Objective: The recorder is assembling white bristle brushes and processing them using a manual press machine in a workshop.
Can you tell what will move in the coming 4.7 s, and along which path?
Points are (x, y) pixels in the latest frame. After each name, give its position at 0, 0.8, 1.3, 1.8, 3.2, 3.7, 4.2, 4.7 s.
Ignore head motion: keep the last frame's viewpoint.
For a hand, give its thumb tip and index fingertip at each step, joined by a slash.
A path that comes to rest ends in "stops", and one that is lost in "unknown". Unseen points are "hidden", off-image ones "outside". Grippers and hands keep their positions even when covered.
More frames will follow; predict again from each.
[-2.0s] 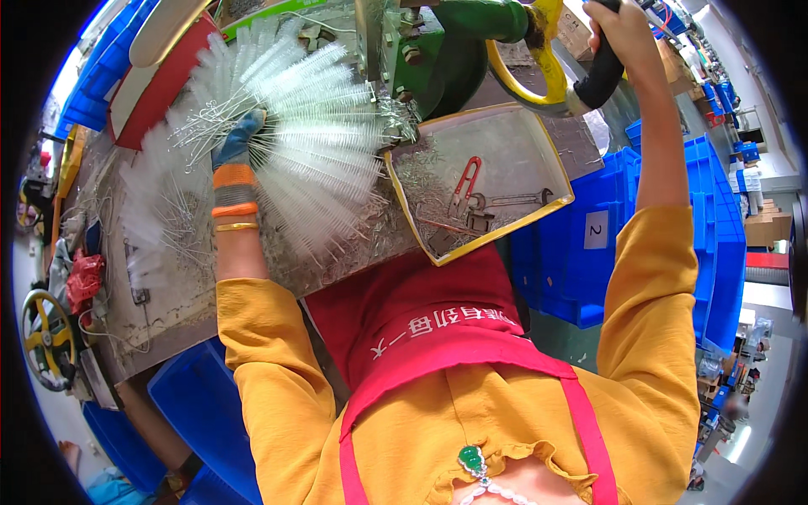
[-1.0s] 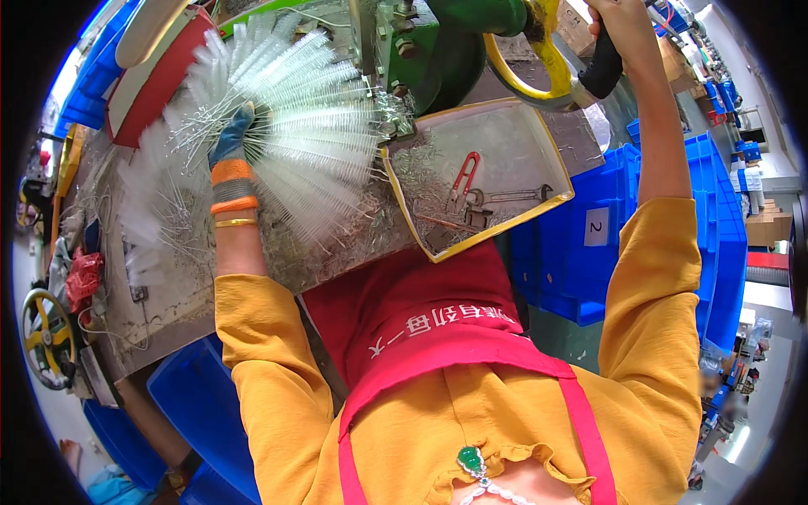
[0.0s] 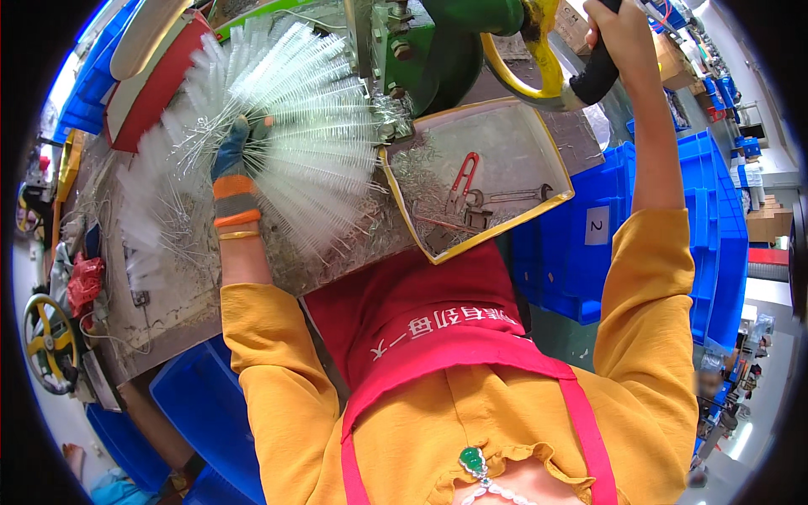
left hand: (239, 119)/(250, 115) (239, 109)/(244, 106) (246, 113)/(257, 108) (240, 113)/(248, 110) (235, 108)/(241, 106) (220, 127)/(236, 119) (228, 118)/(244, 110) (225, 116)/(238, 109)
right hand: (594, 4)/(594, 17) (593, 5)/(595, 19) (574, 61)/(591, 64) (584, 17)/(589, 28) (581, 49)/(592, 50) (581, 51)/(595, 51) outside/(592, 10) (585, 36)/(591, 39)

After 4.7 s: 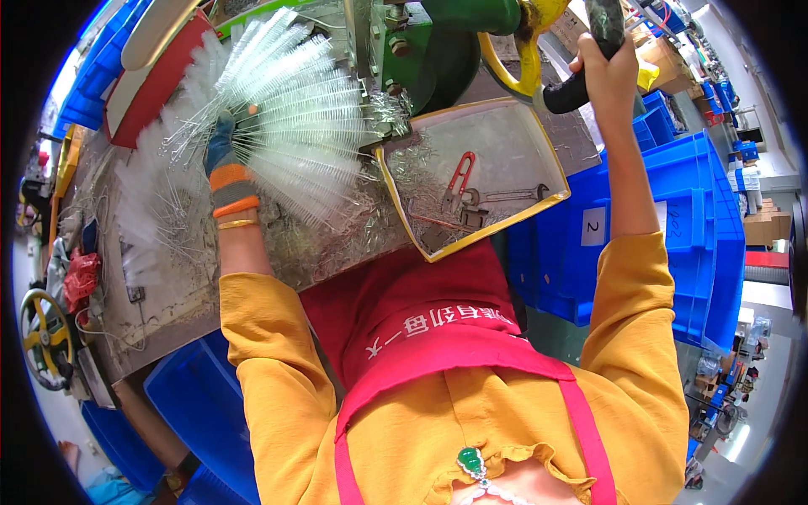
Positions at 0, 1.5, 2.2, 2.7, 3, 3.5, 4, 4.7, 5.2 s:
left hand: (225, 111)/(237, 105) (239, 95)/(242, 94) (231, 113)/(234, 103) (234, 104)/(233, 101) (235, 106)/(226, 112) (241, 96)/(234, 103) (221, 105)/(229, 106) (229, 97)/(231, 112) (215, 107)/(218, 119)
right hand: (584, 37)/(591, 40) (577, 58)/(590, 58) (586, 23)/(591, 30) (578, 63)/(593, 61) (589, 19)/(592, 27) (575, 61)/(592, 61) (595, 10)/(596, 19) (580, 46)/(593, 44) (586, 30)/(597, 31)

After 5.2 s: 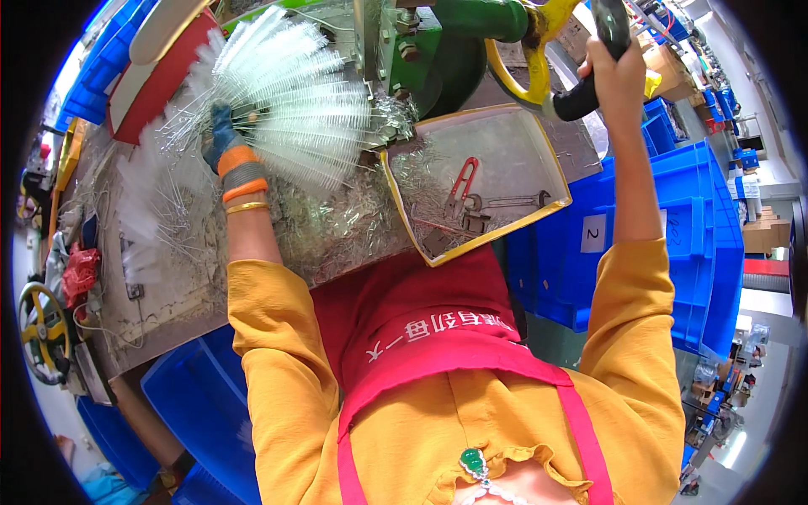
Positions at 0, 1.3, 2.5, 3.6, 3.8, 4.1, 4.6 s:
left hand: (223, 101)/(226, 113) (245, 97)/(242, 97) (251, 100)/(238, 99) (247, 102)/(239, 100) (248, 101)/(241, 97) (243, 103)/(235, 99) (241, 96)/(230, 114)
right hand: (596, 40)/(607, 41) (603, 0)/(601, 8) (585, 70)/(596, 70) (596, 45)/(601, 49) (597, 26)/(600, 32) (587, 34)/(592, 37) (594, 32)/(596, 36)

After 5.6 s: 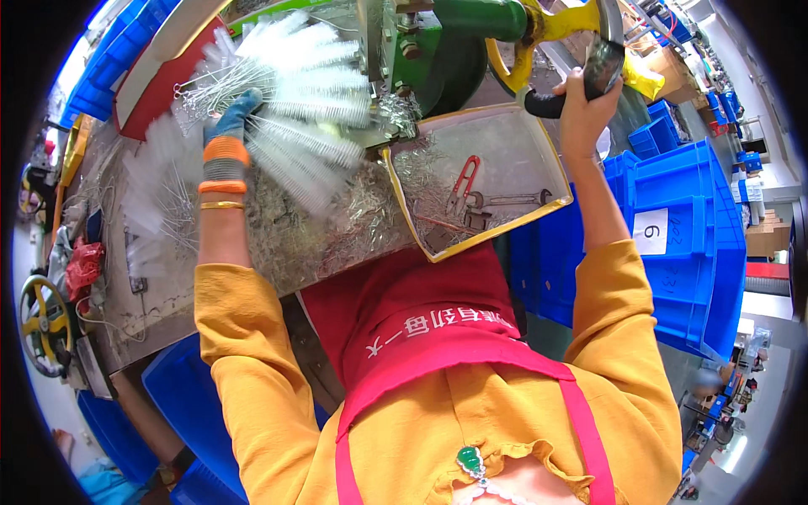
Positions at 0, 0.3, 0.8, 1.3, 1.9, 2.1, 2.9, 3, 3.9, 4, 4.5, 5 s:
bunch of white bristle brushes: (278, 96) (280, 106) (282, 100) (282, 97) (271, 99) (277, 89) (280, 84) (281, 88) (281, 88) (275, 92) (269, 87) (276, 77)
left hand: (253, 102)/(245, 94) (260, 123)/(257, 122) (257, 119)/(251, 118) (255, 111)/(248, 111) (249, 102)/(241, 113) (251, 97)/(242, 108) (259, 81)/(246, 96) (254, 83)/(251, 87) (262, 94)/(250, 98) (256, 100)/(244, 105) (246, 95)/(231, 100) (252, 92)/(234, 99)
right hand: (570, 72)/(587, 73) (582, 37)/(591, 36) outside/(583, 4) (577, 63)/(590, 61) (586, 19)/(585, 33) (573, 68)/(582, 67) (575, 66)/(586, 66) (572, 64)/(587, 63) (591, 5)/(589, 16) (583, 25)/(585, 33) (582, 30)/(586, 37) (572, 71)/(583, 68)

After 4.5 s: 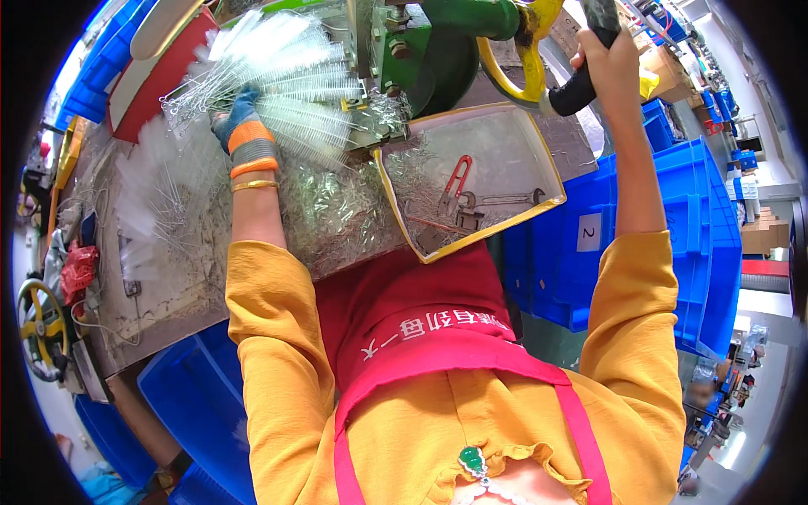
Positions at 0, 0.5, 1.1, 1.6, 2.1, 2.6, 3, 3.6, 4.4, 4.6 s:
bunch of white bristle brushes: (268, 83) (274, 74) (277, 80) (279, 77) (278, 77) (273, 71) (281, 73) (287, 70) (273, 60) (273, 59)
left hand: (244, 91)/(229, 96) (251, 89)/(232, 95) (264, 91)/(255, 94) (264, 85)/(250, 95) (270, 83)/(257, 97) (263, 84)/(246, 89) (288, 83)/(253, 73) (281, 92)/(268, 94) (265, 82)/(249, 80) (267, 83)/(258, 81)
right hand: (582, 30)/(586, 37) (571, 70)/(582, 68) (570, 74)/(585, 73) (592, 12)/(594, 25) (578, 63)/(590, 64) (585, 25)/(588, 32) (578, 57)/(591, 58) (590, 3)/(590, 18) (584, 36)/(594, 41) (581, 13)/(589, 29)

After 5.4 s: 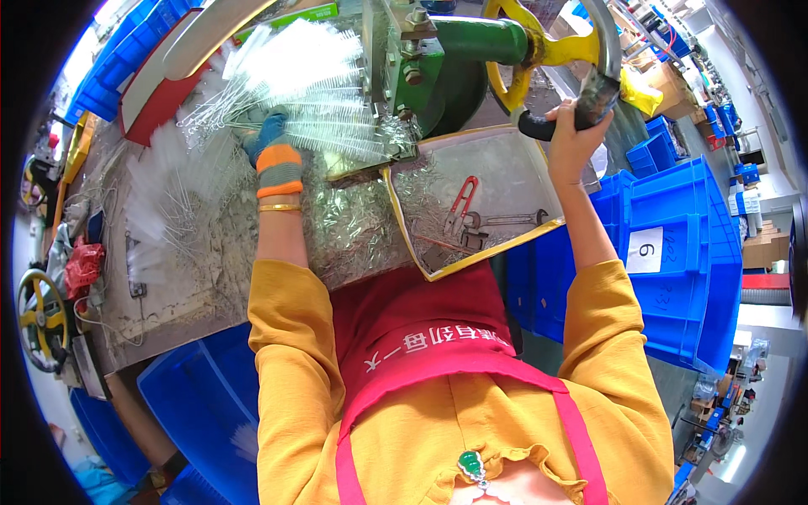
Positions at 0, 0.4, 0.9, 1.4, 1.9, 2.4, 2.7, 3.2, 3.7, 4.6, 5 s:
bunch of white bristle brushes: (285, 88) (252, 99) (251, 98) (242, 91) (242, 89) (241, 92) (234, 88) (239, 88) (248, 89) (255, 91) (247, 97)
yellow press handwheel with black grip: (550, 48) (520, 33) (526, 33) (523, 31) (522, 37) (524, 32) (526, 35) (524, 35) (531, 36) (531, 37) (501, 26)
left hand: (288, 129)/(282, 129) (256, 120)/(241, 128) (251, 124)/(234, 126) (250, 138)/(231, 139) (228, 113)/(200, 132) (229, 114)/(199, 130) (214, 115)/(193, 127) (221, 117)/(201, 135) (222, 125)/(199, 133) (239, 124)/(222, 133) (250, 130)/(233, 138)
right hand: (564, 95)/(579, 94) (563, 30)/(567, 39) (555, 79)/(569, 78) (551, 76)/(567, 75) (561, 16)/(568, 28) (560, 69)/(573, 69) (564, 47)/(574, 46) (561, 31)/(571, 36) (552, 86)/(569, 89) (553, 85)/(570, 81) (465, 114)/(475, 69)

